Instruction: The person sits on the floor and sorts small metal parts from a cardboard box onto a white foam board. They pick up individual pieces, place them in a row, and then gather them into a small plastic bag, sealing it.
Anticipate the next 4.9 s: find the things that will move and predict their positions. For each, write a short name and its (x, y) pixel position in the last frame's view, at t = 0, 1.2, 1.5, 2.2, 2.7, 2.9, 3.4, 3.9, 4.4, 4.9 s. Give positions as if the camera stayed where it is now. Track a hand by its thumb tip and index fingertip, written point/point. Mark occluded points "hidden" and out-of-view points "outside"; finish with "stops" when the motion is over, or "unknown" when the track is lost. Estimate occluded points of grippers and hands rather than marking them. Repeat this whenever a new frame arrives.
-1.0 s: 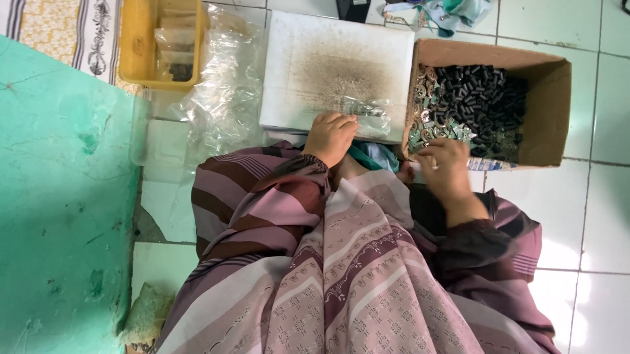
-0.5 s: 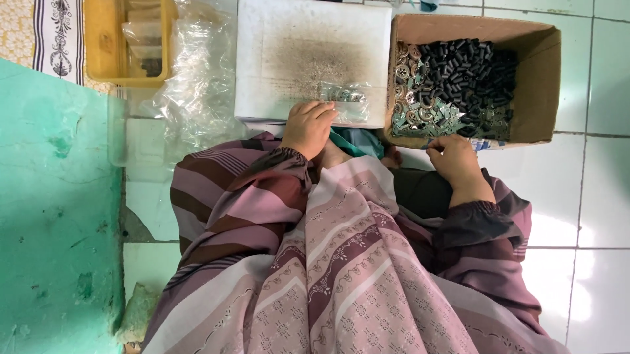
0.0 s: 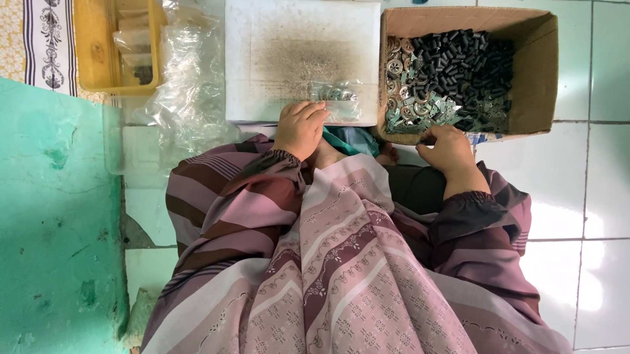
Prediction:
small clear plastic bag of metal parts: (335, 101) (334, 100) (336, 99) (334, 100) (329, 83) (324, 80) (324, 78) (326, 81) (315, 75) (331, 93)
strip of clear tape: hidden hidden hidden hidden hidden hidden outside outside (329, 1) (349, 5)
left hand: (324, 119)/(327, 112) (324, 125)/(332, 113) (326, 125)/(330, 108) (329, 103)/(322, 106) (322, 87)/(317, 93) (319, 85)/(316, 86) (318, 83)/(317, 84) (318, 85)/(316, 87) (311, 75)/(310, 79) (322, 96)/(323, 96)
right hand: (419, 146)/(424, 139) (358, 133)/(353, 118) (335, 144)/(344, 102) (341, 126)/(344, 97) outside outside outside outside (334, 4)/(343, 7) (352, 5)/outside

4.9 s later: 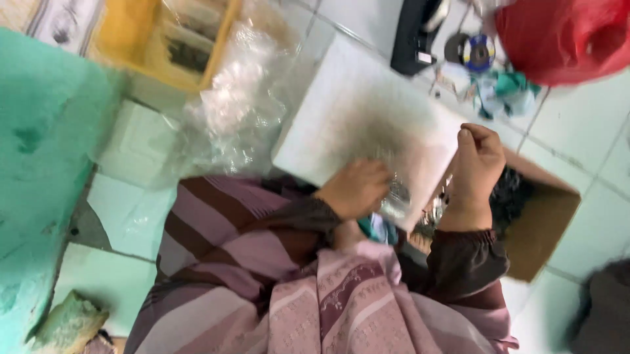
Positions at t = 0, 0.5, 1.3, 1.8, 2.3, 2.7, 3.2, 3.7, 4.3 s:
strip of clear tape: (460, 132) (408, 218) (400, 196) (399, 199) (402, 195) (406, 192) (417, 190) hidden hidden
left hand: (385, 195)/(382, 191) (390, 199)/(383, 201) (384, 195)/(387, 193) (392, 203)/(394, 197) (391, 197)/(404, 194) (393, 200)/(404, 194) (393, 193)/(405, 184) (387, 206)/(375, 210) (370, 189)/(383, 186)
right hand: (463, 135)/(466, 126) (414, 228)/(408, 219) (410, 206)/(405, 196) (408, 204)/(406, 196) (411, 201)/(407, 193) (409, 193)/(416, 188) (435, 195)/(432, 191) (378, 222)/(396, 203) (403, 196)/(400, 191)

